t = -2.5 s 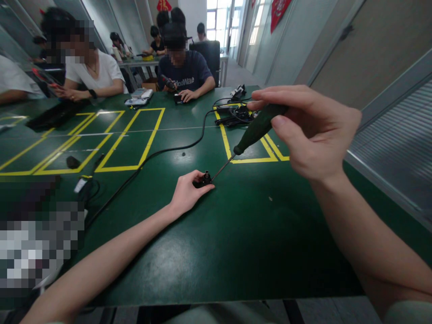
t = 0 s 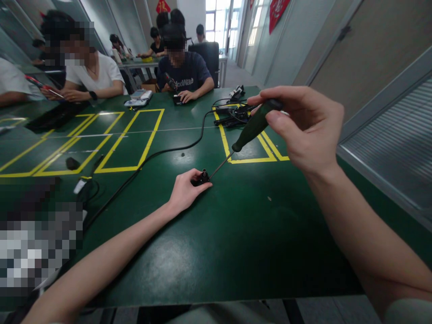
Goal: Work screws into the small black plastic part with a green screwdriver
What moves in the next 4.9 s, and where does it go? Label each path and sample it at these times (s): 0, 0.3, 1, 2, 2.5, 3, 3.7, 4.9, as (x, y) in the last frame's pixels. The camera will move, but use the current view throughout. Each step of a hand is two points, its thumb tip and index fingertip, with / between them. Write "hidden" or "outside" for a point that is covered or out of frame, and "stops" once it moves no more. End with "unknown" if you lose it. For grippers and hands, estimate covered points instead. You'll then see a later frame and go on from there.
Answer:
green screwdriver: (248, 133) (244, 130) (245, 130) (246, 135) (253, 137) (257, 136) (256, 137) (249, 141)
left hand: (212, 184)/(205, 180) (208, 180)/(202, 177) (206, 178)/(200, 175) (205, 177)/(201, 175) (204, 176)/(200, 176) (204, 180)/(200, 175) (204, 183)/(198, 175) (209, 185)/(208, 176)
right hand: (261, 118)/(260, 95) (257, 117)/(255, 92) (256, 115)/(251, 94) (248, 128)/(248, 108) (254, 124)/(259, 117) (260, 122)/(263, 120) (261, 123)/(270, 115) (250, 130)/(256, 126)

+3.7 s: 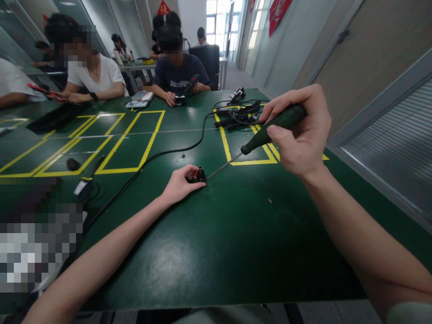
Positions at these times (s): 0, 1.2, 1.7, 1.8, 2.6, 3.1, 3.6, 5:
green screwdriver: (260, 139) (253, 143) (247, 140) (246, 137) (247, 132) (251, 135) (253, 136) (257, 141)
left hand: (206, 184)/(200, 176) (210, 186)/(209, 178) stops
right hand: (266, 126)/(274, 118) (254, 132)/(259, 128) (254, 123)/(254, 115) (253, 125)/(252, 110) (253, 120)/(250, 89) (258, 120)/(249, 107) (261, 117)/(251, 113) (260, 119)/(269, 124)

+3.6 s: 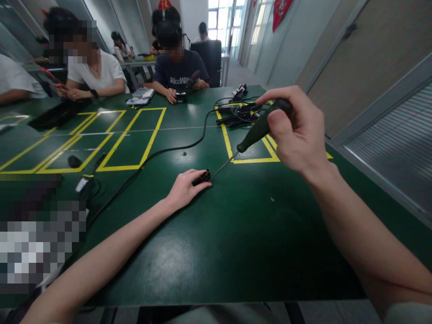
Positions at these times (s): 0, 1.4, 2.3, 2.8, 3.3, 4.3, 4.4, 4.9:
green screwdriver: (254, 134) (258, 140) (258, 140) (259, 142) (259, 139) (254, 146) (256, 147) (269, 141)
right hand: (263, 115)/(253, 111) (262, 116)/(271, 122) (263, 127)/(267, 125) (268, 131)/(268, 124) (262, 122)/(265, 128) (266, 140)/(265, 134) (264, 141)/(265, 137) (277, 129)/(280, 130)

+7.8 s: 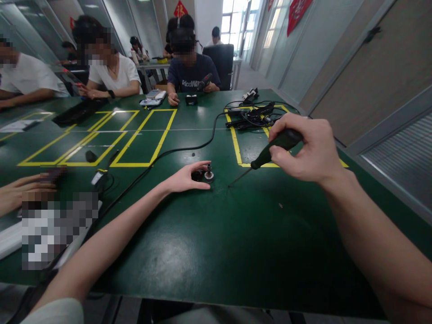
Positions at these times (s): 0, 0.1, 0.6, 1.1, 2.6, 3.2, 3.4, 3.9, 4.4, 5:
small black plastic part: (198, 176) (199, 177) (201, 177) (174, 158) (130, 154) (127, 138) (129, 140) (129, 143) (133, 151) (133, 149)
small black post with round silver base: (209, 174) (209, 174) (209, 174) (180, 156) (141, 156) (141, 156) (141, 156) (141, 156) (141, 156) hidden
left hand: (208, 187)/(212, 163) (211, 189)/(214, 164) (214, 182)/(205, 180) (187, 161)/(181, 163) (133, 156)/(130, 159) (128, 138)/(125, 135) (130, 140)/(126, 136) (133, 144)/(130, 142) (137, 150)/(135, 150) (139, 153)/(136, 151)

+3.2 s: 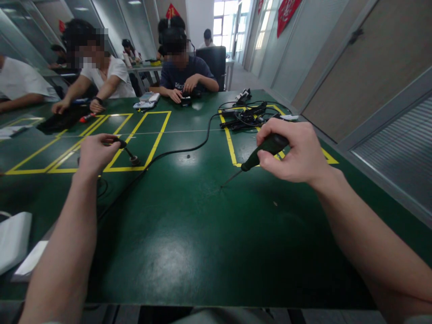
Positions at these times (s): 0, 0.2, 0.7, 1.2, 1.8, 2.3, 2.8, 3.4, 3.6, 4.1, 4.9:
green screwdriver: (254, 158) (255, 158) (254, 158) (254, 158) (253, 159) (254, 158) (254, 159) (257, 158) (260, 158) (264, 156) (275, 150)
small black plastic part: (119, 143) (121, 145) (121, 147) (126, 155) (126, 154) (127, 153) (129, 153) (185, 165) (199, 179) (210, 188) (210, 187)
left hand: (120, 143)/(117, 140) (122, 145)/(119, 141) (126, 149)/(123, 147) (130, 154)/(128, 155) (132, 158)/(129, 155) unknown
right hand: (260, 154)/(260, 151) (260, 154)/(261, 151) (260, 155)/(260, 151) (259, 154)/(260, 150) (260, 154)/(261, 150) (259, 154)/(261, 150) (260, 155)/(261, 151) (261, 155)/(263, 151) (264, 153)/(265, 149) (268, 149)/(269, 147) (282, 136)/(282, 139)

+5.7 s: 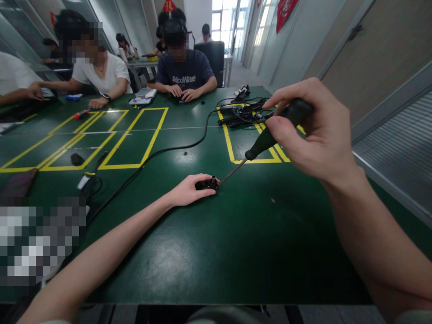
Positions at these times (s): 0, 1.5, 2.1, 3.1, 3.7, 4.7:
right hand: (265, 124)/(264, 116) (276, 109)/(273, 122) (279, 116)/(271, 121) (277, 120)/(272, 118) (271, 118)/(272, 118) (265, 117)/(271, 116)

